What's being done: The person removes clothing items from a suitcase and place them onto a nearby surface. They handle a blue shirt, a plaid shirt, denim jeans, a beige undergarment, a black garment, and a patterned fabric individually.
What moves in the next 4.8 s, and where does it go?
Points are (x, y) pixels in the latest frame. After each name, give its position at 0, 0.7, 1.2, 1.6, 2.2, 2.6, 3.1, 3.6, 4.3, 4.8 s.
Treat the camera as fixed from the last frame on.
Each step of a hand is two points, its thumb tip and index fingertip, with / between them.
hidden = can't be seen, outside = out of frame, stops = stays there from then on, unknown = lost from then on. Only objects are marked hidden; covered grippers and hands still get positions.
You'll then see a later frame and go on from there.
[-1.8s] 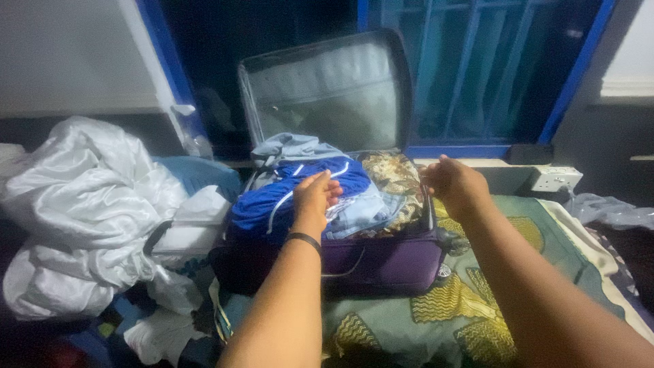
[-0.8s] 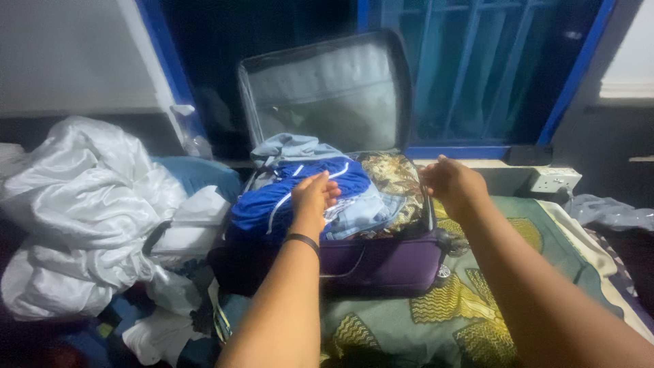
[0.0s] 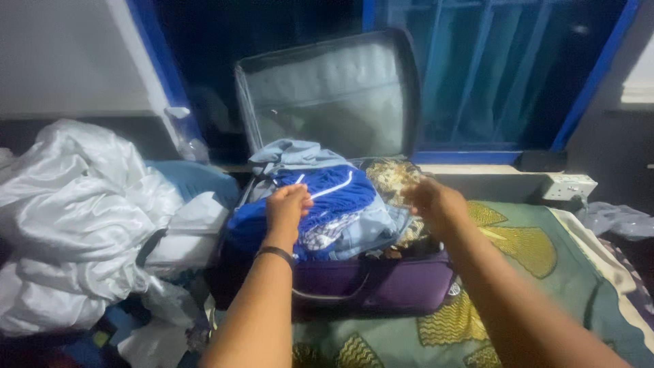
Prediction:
blue shirt with white trim: (312, 204) (326, 195) (331, 160) (366, 157) (395, 169) (424, 167) (385, 156) (373, 196) (396, 184) (493, 176)
left hand: (305, 186)/(306, 187) (317, 140)/(324, 144) (303, 80)/(328, 85) (353, 161)/(345, 156) (406, 96)/(410, 89) (387, 92)/(383, 81) (345, 69)/(361, 82) (333, 117)/(344, 124) (411, 80)/(417, 70) (522, 62)/(523, 65)
right hand: (423, 181)/(413, 184) (358, 184)/(346, 205) (387, 98)/(347, 112) (435, 49)/(423, 58) (422, 123)/(414, 126) (496, 104)/(484, 100) (432, 53)/(419, 62) (409, 136)/(401, 127) (409, 122)/(415, 99) (613, 89)/(606, 90)

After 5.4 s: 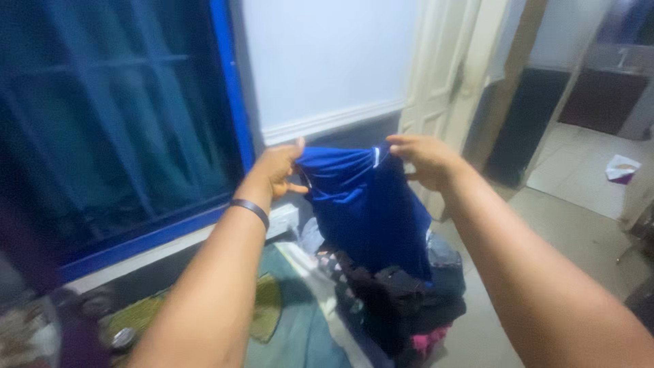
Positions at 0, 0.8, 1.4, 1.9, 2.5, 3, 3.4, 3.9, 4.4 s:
blue shirt with white trim: (368, 210) (369, 272) stops
left hand: (303, 138)/(310, 144) (343, 210)/(317, 194) (221, 240)/(207, 238) (33, 322)/(32, 319) outside outside outside outside outside
right hand: (395, 149)/(388, 139) (409, 223)/(404, 210) (326, 227)/(324, 219) (147, 286)/(151, 272) outside outside outside outside outside

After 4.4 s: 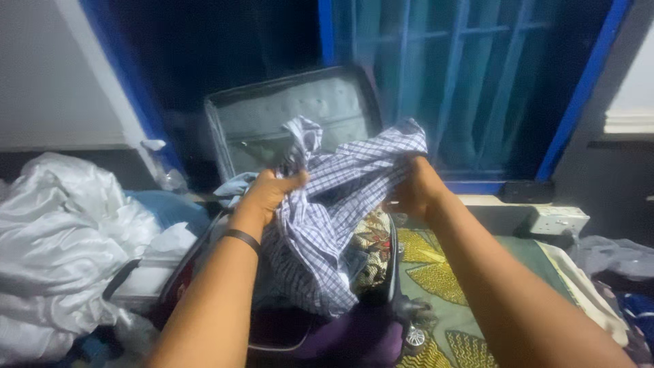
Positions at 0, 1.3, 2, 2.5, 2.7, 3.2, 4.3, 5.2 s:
plaid shirt: (329, 210) (289, 236) (279, 192) (286, 230) (289, 230) (287, 208) (267, 248) (285, 202)
left hand: (305, 178)/(304, 174) (250, 252)/(237, 231) (169, 195)/(167, 178) (264, 207)/(251, 202) (289, 246)/(272, 235) (210, 151)/(206, 150) (285, 249)/(294, 227) (229, 143)/(235, 132)
right hand: (399, 155)/(378, 162) (313, 237)/(331, 231) (396, 112)/(387, 111) (328, 198)/(336, 183) (321, 229)/(317, 205) (350, 110)/(344, 119) (374, 225)/(375, 217) (364, 123)/(346, 126)

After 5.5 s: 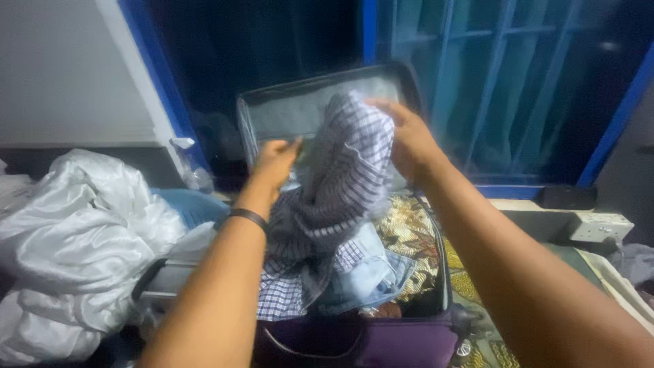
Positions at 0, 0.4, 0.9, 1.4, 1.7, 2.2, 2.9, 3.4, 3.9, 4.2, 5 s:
plaid shirt: (332, 199) (333, 220) (331, 211) (329, 195) (341, 209) (335, 217) (343, 222) (341, 217) (335, 205) (342, 203) (605, 194)
left hand: (301, 140)/(299, 150) (321, 163)/(327, 168) (294, 140)/(301, 143) (318, 223)/(315, 214) (279, 168)/(277, 163) (251, 141)/(251, 137) (310, 178)/(306, 179) (291, 176)/(293, 168) (221, 148)/(220, 148) (232, 136)/(236, 141) (531, 186)/(522, 166)
right hand: (371, 122)/(363, 104) (418, 124)/(407, 131) (383, 185)/(391, 180) (410, 89)/(393, 89) (435, 143)/(429, 139) (422, 161)/(427, 152) (383, 126)/(378, 136) (396, 118)/(391, 122) (445, 106)/(451, 123) (457, 114)/(462, 115) outside

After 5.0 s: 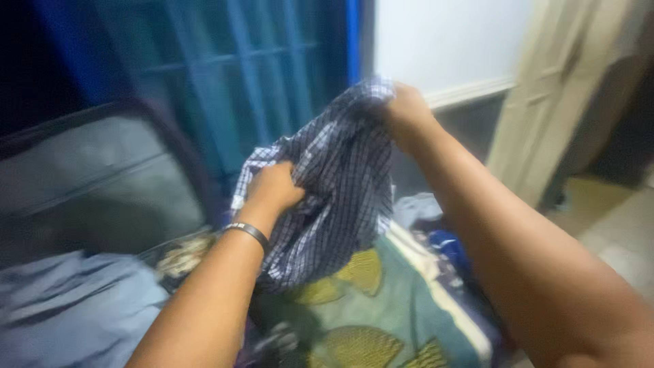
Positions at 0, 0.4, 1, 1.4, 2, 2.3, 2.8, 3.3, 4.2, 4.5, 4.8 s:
plaid shirt: (327, 189) (450, 192) (437, 216) stops
purple suitcase's lid with grey lining: (102, 184) (102, 184) (102, 184) (102, 184) (102, 184) (102, 184) (102, 184) (102, 184) (93, 189) (72, 197) (60, 193)
left hand: (299, 192)/(292, 176) (422, 179)/(405, 169) (374, 194)/(360, 182) (238, 225)/(223, 214) (50, 299)/(32, 292) (63, 290)/(49, 280) (66, 229)/(55, 220) (59, 181)/(32, 149) (87, 153)/(60, 124) (69, 184)/(42, 158) (44, 216)/(30, 188)
right hand: (369, 98)/(362, 98) (485, 103)/(476, 106) (460, 198)/(455, 195) (302, 206)/(295, 198) (160, 260)/(156, 260) (193, 246)/(190, 239) (183, 192)/(197, 177) (129, 142)/(128, 106) (190, 104)/(195, 98) (157, 131)/(150, 106) (184, 177)/(177, 153)

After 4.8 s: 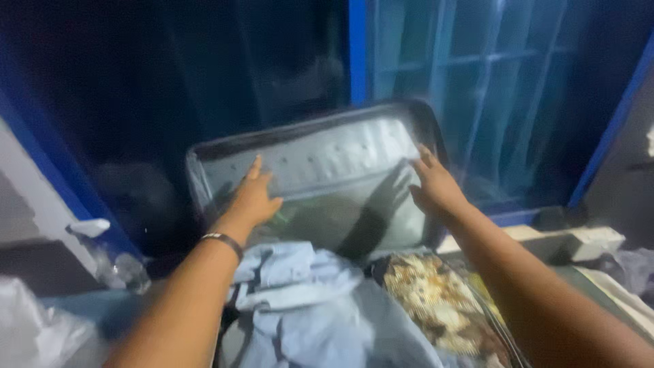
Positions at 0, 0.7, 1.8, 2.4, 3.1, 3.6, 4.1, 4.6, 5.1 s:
light blue denim jeans: (322, 312) (322, 312) (302, 288) (325, 293) (317, 294) (317, 308) (309, 319) stops
left hand: (279, 203)/(270, 174) (333, 327)/(297, 300) (280, 243)/(281, 249) (286, 256)/(307, 261) (296, 225)/(269, 226) (313, 231)/(318, 220) (269, 209)/(271, 209) (226, 218)/(207, 232) outside/(406, 336)
right hand: (413, 187)/(409, 160) (389, 340)/(400, 325) (400, 296)/(378, 283) (420, 282)/(416, 269) (342, 312)/(342, 299) (330, 289)/(310, 275) (327, 313)/(334, 305) (412, 342)/(420, 299) (385, 314)/(398, 285)

